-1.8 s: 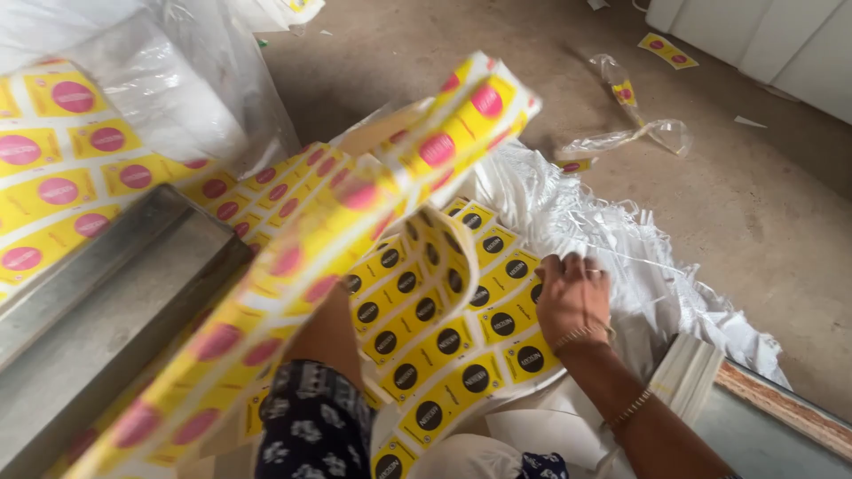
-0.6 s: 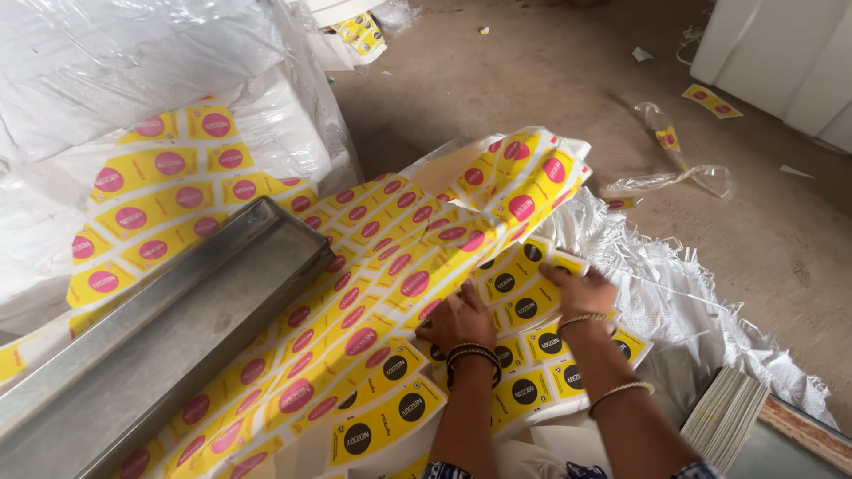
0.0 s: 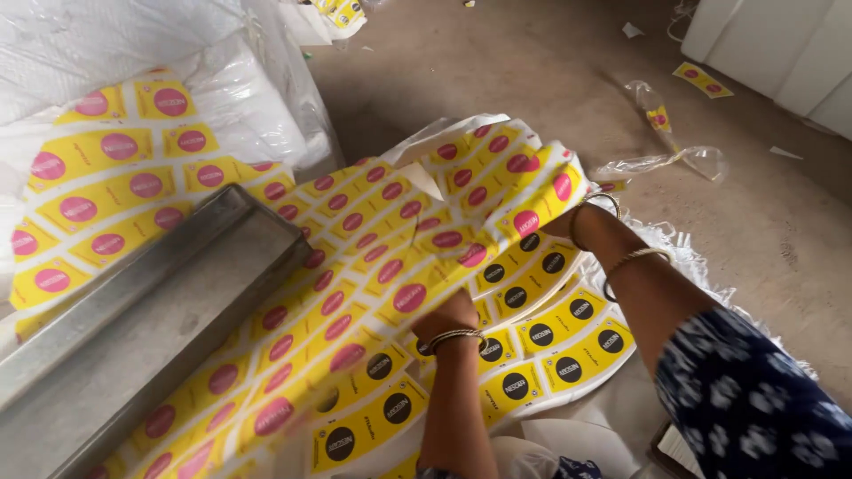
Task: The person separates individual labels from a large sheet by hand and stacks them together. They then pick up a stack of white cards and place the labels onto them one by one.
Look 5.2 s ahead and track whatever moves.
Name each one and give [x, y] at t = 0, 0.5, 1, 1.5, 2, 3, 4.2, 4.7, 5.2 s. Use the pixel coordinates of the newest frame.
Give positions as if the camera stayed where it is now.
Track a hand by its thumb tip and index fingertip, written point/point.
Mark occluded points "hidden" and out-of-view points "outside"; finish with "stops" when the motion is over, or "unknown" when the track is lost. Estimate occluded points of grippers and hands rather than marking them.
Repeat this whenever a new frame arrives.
yellow printed sheet with pink circles: [379, 279] [376, 277] [384, 260] [392, 264] stops
bunch of yellow labels with black circles: [526, 269] [516, 275] [493, 263] [511, 262] [822, 470] outside outside outside outside
left hand: [451, 270]/[432, 256] [460, 275]/[434, 266] [467, 286]/[443, 263] [464, 275]/[442, 255] [482, 280]/[464, 253] outside outside outside outside
right hand: [521, 227]/[522, 216] [514, 224]/[536, 216] [475, 241]/[486, 243] [537, 213]/[545, 212] [831, 375]/outside outside outside outside outside

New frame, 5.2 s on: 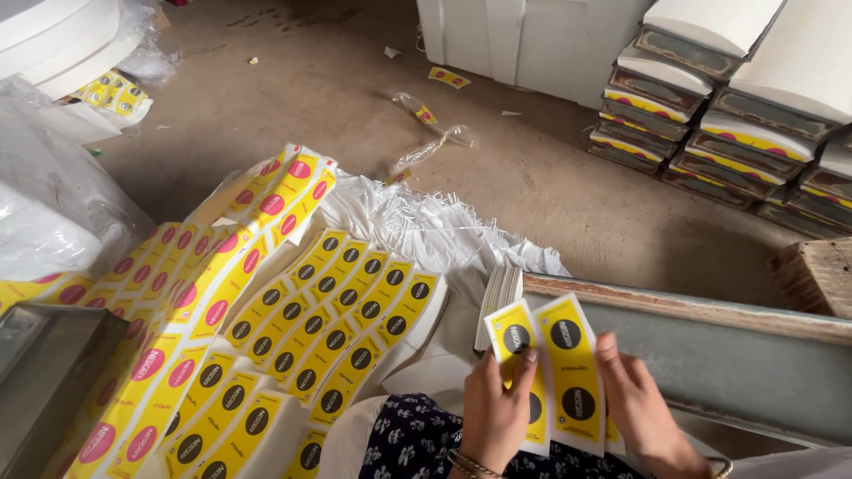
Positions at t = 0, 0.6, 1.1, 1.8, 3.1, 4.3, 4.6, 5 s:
bunch of yellow labels with black circles: [552, 373] [553, 370] [551, 361] outside outside [524, 317] stops
left hand: [539, 356]/[533, 360] [533, 366]/[528, 368] [487, 349]/[486, 352] outside outside [490, 327]/[497, 309] [493, 336]/[510, 296] [482, 319]/[467, 266]
right hand: [597, 349]/[580, 372] [570, 360]/[572, 368] [619, 335]/[611, 353] outside outside [518, 320]/[526, 319] [526, 310]/[529, 302] [534, 304]/[551, 281]

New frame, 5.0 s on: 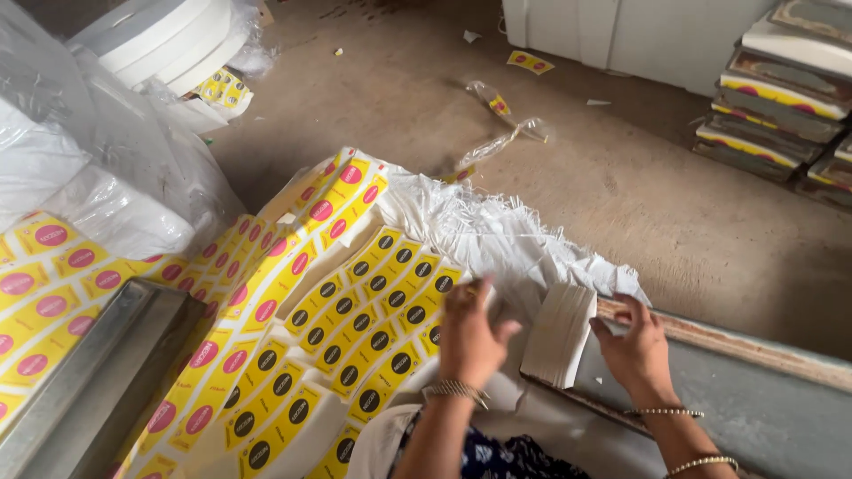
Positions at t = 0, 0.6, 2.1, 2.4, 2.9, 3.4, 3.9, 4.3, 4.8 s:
bunch of yellow labels with black circles: [439, 303] [439, 303] [436, 305] [425, 300] [430, 306] [402, 286] [578, 380] [624, 371] [593, 387]
left hand: [524, 335]/[510, 277] [474, 324]/[459, 273] [396, 310]/[404, 277] [395, 310]/[405, 275] [358, 308]/[355, 282] [368, 326]/[349, 297] [476, 317]/[482, 323] [633, 411]/[596, 375] [549, 383]/[555, 365]
right hand: [591, 322]/[615, 297] [556, 323]/[553, 307] [428, 295]/[434, 290] [419, 299]/[421, 280] [425, 300]/[432, 289] [396, 290]/[401, 276] [586, 352]/[578, 339] [630, 412]/[658, 386] [660, 391]/[650, 379]

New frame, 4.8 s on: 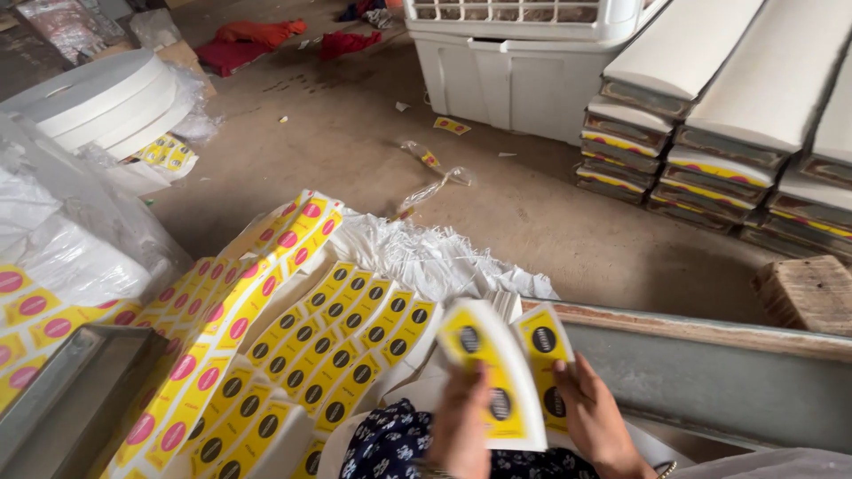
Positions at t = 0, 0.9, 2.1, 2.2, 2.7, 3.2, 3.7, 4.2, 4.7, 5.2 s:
bunch of yellow labels with black circles: [513, 373] outside outside [397, 454] [543, 337] [526, 332] [521, 334] [526, 327] [516, 339] [520, 342]
left hand: [477, 368]/[482, 357] outside outside/[333, 466] [353, 449]/[365, 416] [503, 335]/[498, 301] [505, 354]/[514, 313] [520, 375]/[515, 319] [539, 338]/[521, 293] [508, 313]/[481, 276] [486, 377]/[501, 322]
right hand: [559, 367]/[554, 363] outside/[354, 476] outside/[386, 452] outside/[397, 432] [540, 337]/[562, 345] [532, 318]/[536, 311] [527, 328]/[533, 310] [544, 338]/[538, 312] [528, 338]/[533, 316] [529, 332]/[534, 311]

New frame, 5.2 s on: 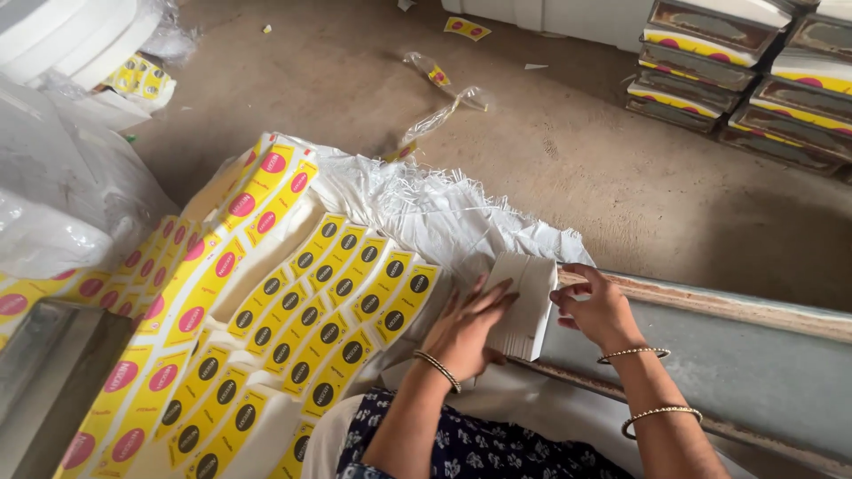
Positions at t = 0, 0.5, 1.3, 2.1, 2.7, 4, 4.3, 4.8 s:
bunch of yellow labels with black circles: [394, 294] [394, 294] [394, 294] [407, 274] [414, 284] stops
left hand: [495, 354]/[516, 291] [492, 336]/[532, 285] [536, 300]/[516, 251] [407, 282]/[393, 282] [372, 267]/[386, 231] [374, 263]/[385, 242] stops
right hand: [551, 298]/[560, 271] [546, 304]/[559, 270] [551, 297]/[566, 277] [453, 268]/[450, 253] [406, 262]/[412, 257] [432, 251]/[446, 253] [416, 255]/[431, 259] [406, 271]/[415, 262]

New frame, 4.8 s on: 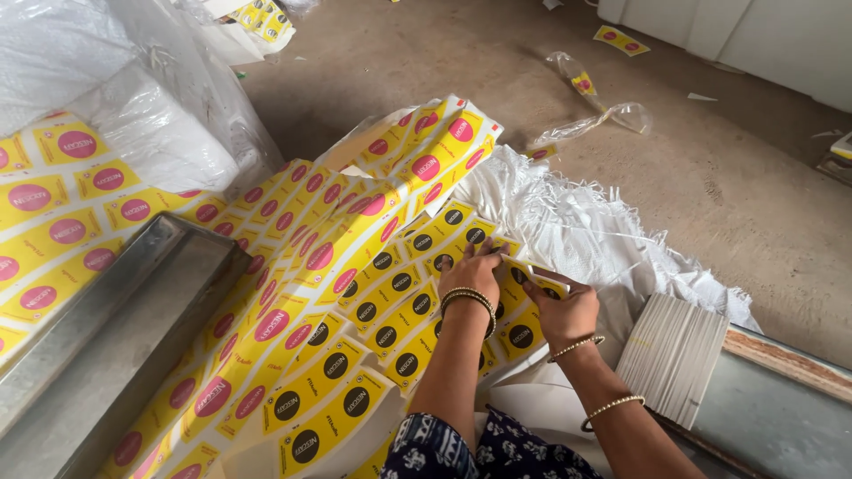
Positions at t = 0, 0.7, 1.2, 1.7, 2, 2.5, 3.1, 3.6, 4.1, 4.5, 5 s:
bunch of yellow labels with black circles: [526, 303] [516, 301] [600, 287] [742, 353] outside [782, 365] outside outside outside outside outside
left hand: [482, 272]/[505, 245] [449, 276]/[433, 245] [459, 280]/[445, 254] [720, 322]/[711, 327] [840, 382]/[812, 361] [762, 381]/[741, 341] outside outside/[405, 448] outside/[457, 466] outside/[467, 468] outside/[438, 463]
right hand: [525, 285]/[533, 277] [518, 293]/[522, 287] [621, 269]/[632, 260] [770, 344]/[762, 359] [838, 378]/[842, 372] [806, 370]/[753, 358] outside outside/[501, 466] outside/[549, 465] outside/[539, 442] outside

